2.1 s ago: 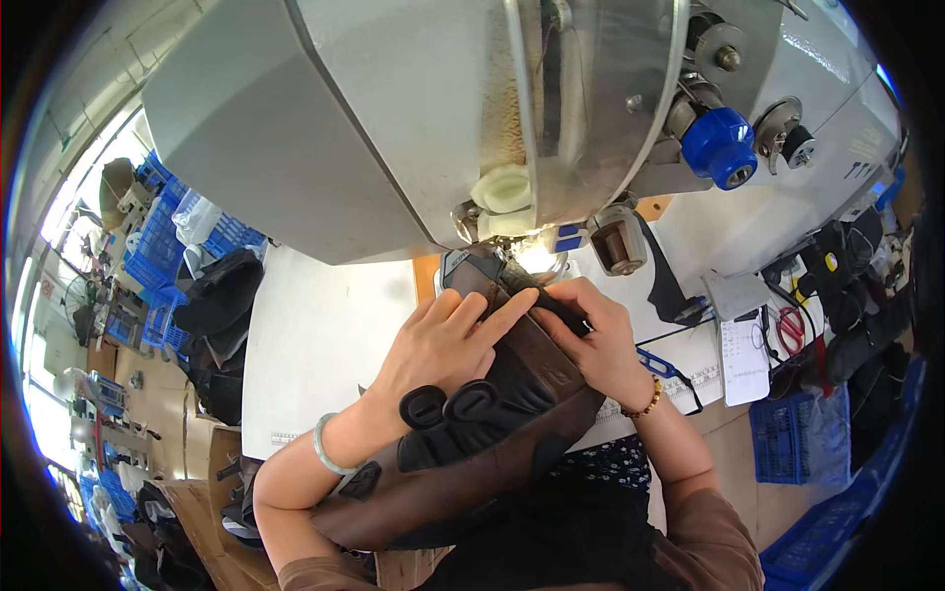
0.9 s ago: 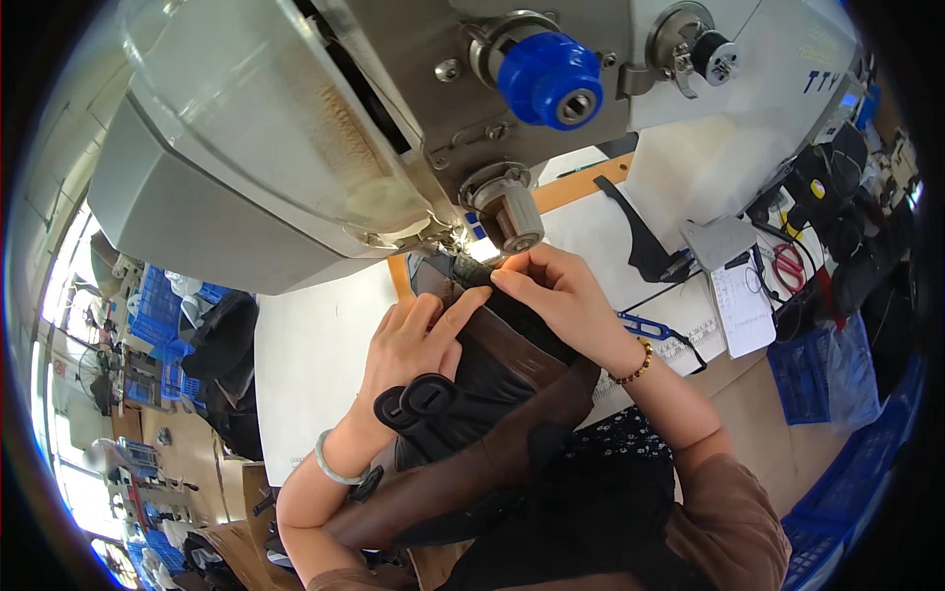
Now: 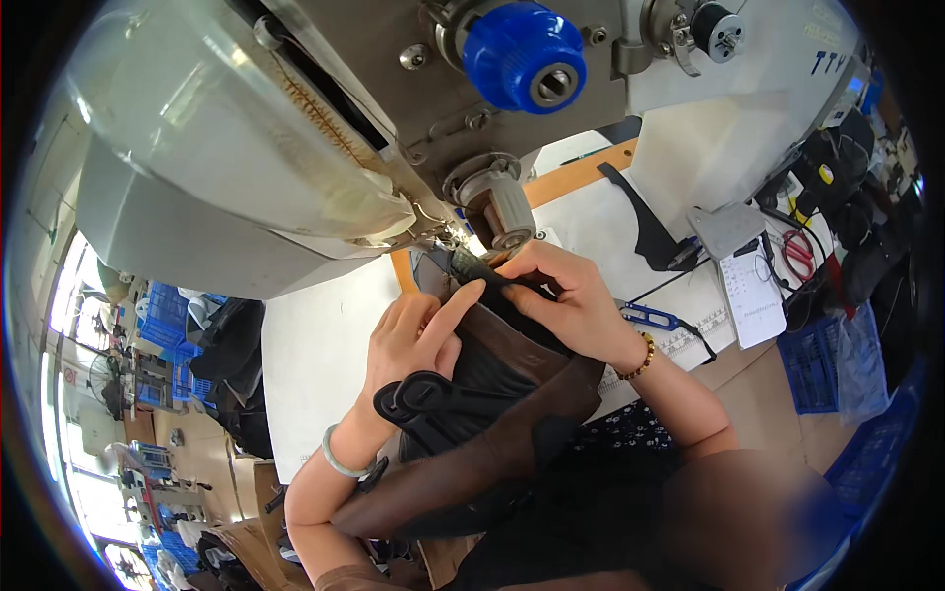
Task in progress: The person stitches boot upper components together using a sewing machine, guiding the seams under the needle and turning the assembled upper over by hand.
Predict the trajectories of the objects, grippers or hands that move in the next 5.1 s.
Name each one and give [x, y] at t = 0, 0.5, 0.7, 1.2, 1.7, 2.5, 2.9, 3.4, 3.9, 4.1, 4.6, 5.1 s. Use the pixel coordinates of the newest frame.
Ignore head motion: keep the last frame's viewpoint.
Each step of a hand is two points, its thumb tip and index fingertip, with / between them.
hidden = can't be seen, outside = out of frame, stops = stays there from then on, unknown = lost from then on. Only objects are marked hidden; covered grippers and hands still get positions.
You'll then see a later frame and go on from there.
brown and black leather boot upper: [475, 399] [476, 397] [461, 405] [493, 419] [515, 414] [525, 412] [525, 404] [524, 402] [517, 393] [512, 394] [512, 384] [502, 394]
left hand: [444, 332]/[478, 284] [444, 330]/[476, 276] [423, 302]/[401, 275] [445, 291]/[439, 268] [462, 289]/[457, 272] [461, 283]/[456, 274] [461, 283]/[458, 272] [455, 281]/[456, 267] [452, 270]/[450, 263] [454, 270]/[455, 267] [446, 288]/[448, 272] [447, 285]/[468, 295]
right hand: [514, 295]/[506, 277] [510, 290]/[509, 284] [492, 299]/[498, 301] [498, 259]/[504, 279] [500, 248]/[504, 268] [499, 239]/[511, 260] [501, 239]/[515, 256] [504, 238]/[545, 244] [500, 226]/[531, 242] [500, 227]/[521, 243] [507, 228]/[523, 241] [499, 236]/[523, 233]

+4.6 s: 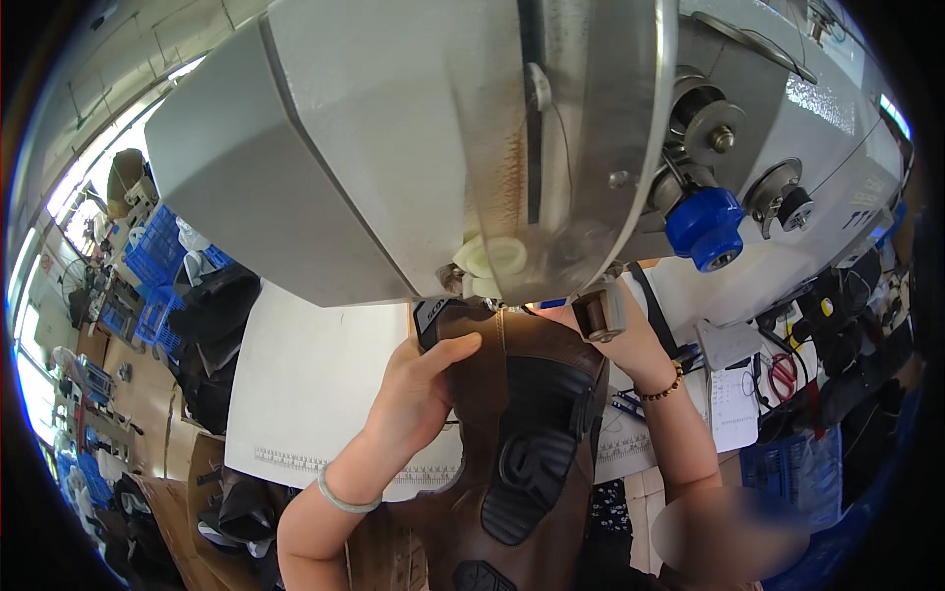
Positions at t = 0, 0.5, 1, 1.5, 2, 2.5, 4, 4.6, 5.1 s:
brown and black leather boot upper: [511, 443] [498, 450] [500, 446] [490, 453] [486, 458] [486, 452] [405, 386] [390, 390] [393, 390]
left hand: [475, 341]/[478, 325] [478, 338]/[491, 352] [497, 344]/[502, 341] [500, 338]/[463, 392] [497, 344]/[463, 382] [496, 335]/[486, 350] [282, 282]/[281, 275] [485, 359]/[483, 326] [495, 381]/[503, 335]
right hand: [546, 302]/[553, 316] [536, 306]/[553, 308] [538, 315]/[561, 318] [549, 310]/[536, 335] [548, 305]/[535, 328] [548, 301]/[531, 320] [508, 367]/[504, 360] [497, 358]/[487, 349] [503, 371]/[493, 356]

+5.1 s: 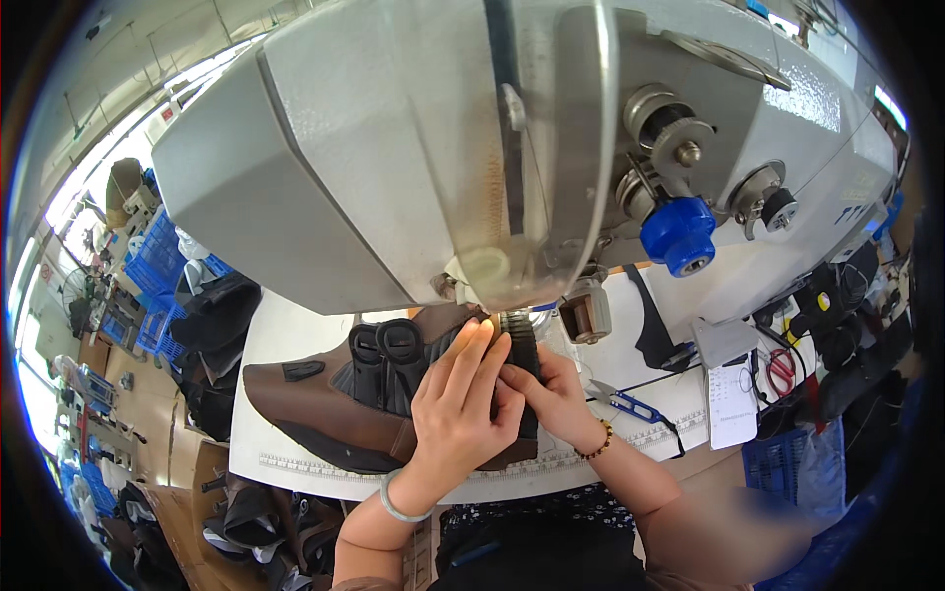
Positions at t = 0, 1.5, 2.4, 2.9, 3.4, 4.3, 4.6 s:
brown and black leather boot upper: [396, 393] [419, 391] [392, 432] [413, 413] [396, 404] stops
left hand: [495, 382]/[502, 338] [477, 481]/[470, 440] [402, 500]/[434, 445] [439, 505]/[446, 453] [511, 398]/[487, 342] [497, 392]/[494, 340] [501, 388]/[495, 339]
right hand: [503, 372]/[493, 359] [524, 496]/[512, 466] [499, 532]/[494, 515] [513, 518]/[501, 501] [500, 374]/[492, 360] [503, 387]/[494, 386] [507, 383]/[492, 375]

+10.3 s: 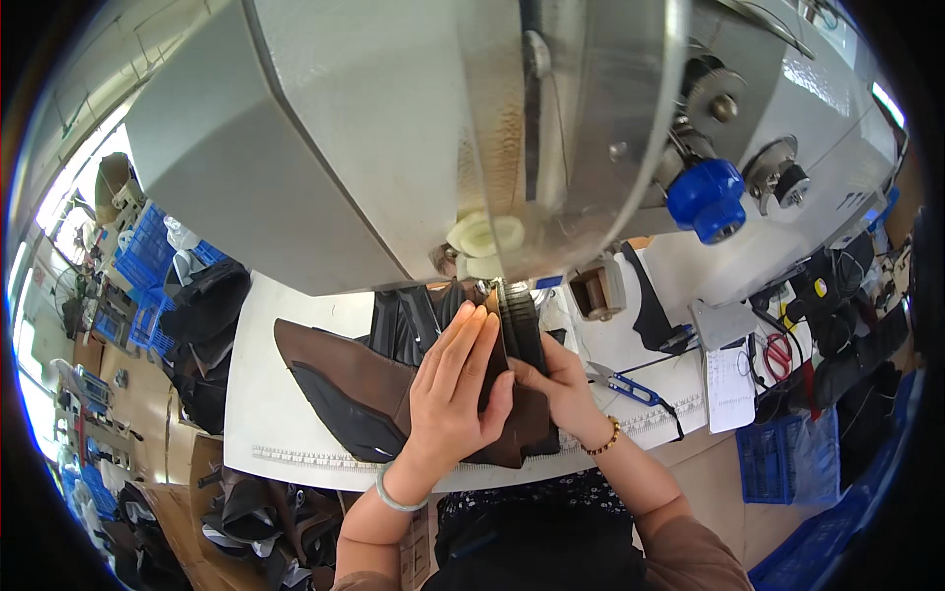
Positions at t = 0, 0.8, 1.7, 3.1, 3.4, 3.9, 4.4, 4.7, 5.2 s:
brown and black leather boot upper: [405, 378] [405, 376] [428, 379] [425, 388] [420, 378] [412, 373] [408, 369] [409, 378] [410, 378]
left hand: [499, 368]/[490, 320] [484, 361]/[493, 314] [472, 457]/[494, 409] [468, 475]/[477, 406] [491, 471]/[484, 401] [529, 427]/[486, 342] [523, 427]/[489, 331] [525, 430]/[496, 332] [539, 432]/[495, 335]
right hand: [506, 368]/[498, 333] [507, 368]/[499, 348] [536, 466]/[526, 448] [535, 472]/[509, 435] [541, 441]/[515, 404] [522, 338]/[502, 339] [506, 372]/[491, 342] [505, 379]/[490, 353] [510, 380]/[500, 372]

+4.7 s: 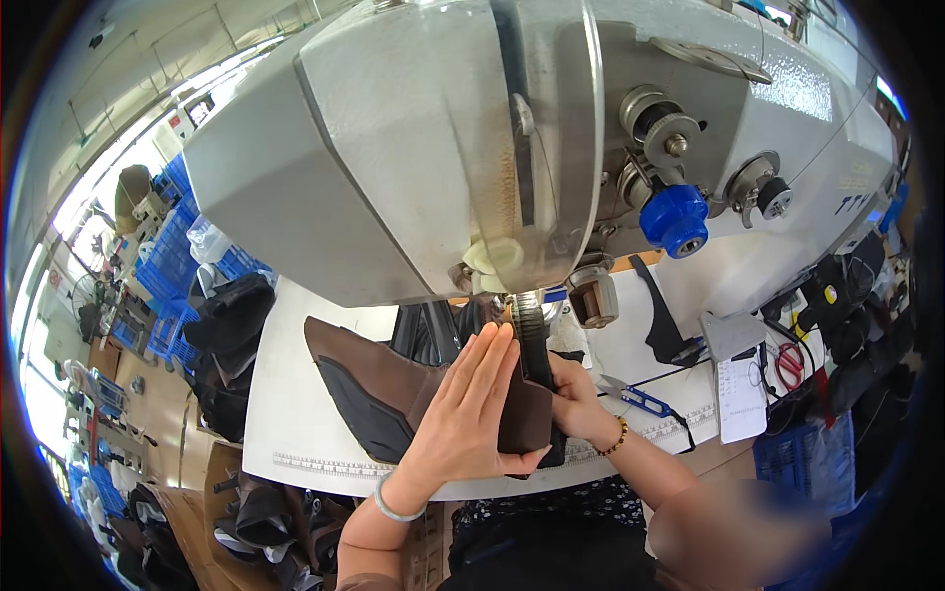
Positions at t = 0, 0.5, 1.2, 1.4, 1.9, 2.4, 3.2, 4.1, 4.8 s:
left hand: [541, 438]/[514, 344] [553, 440]/[513, 347] [550, 432]/[513, 335] [552, 434]/[512, 337] [545, 422]/[511, 338] [542, 412]/[517, 344] [540, 410]/[512, 334] [540, 400]/[521, 350] [528, 392]/[512, 352]
right hand: [522, 390]/[509, 365] [528, 391]/[518, 384] [530, 382]/[522, 383] [532, 384]/[520, 380] [529, 378]/[517, 372] [531, 376]/[518, 370] [531, 376]/[521, 361] [532, 382]/[519, 369] [610, 391]/[604, 372]

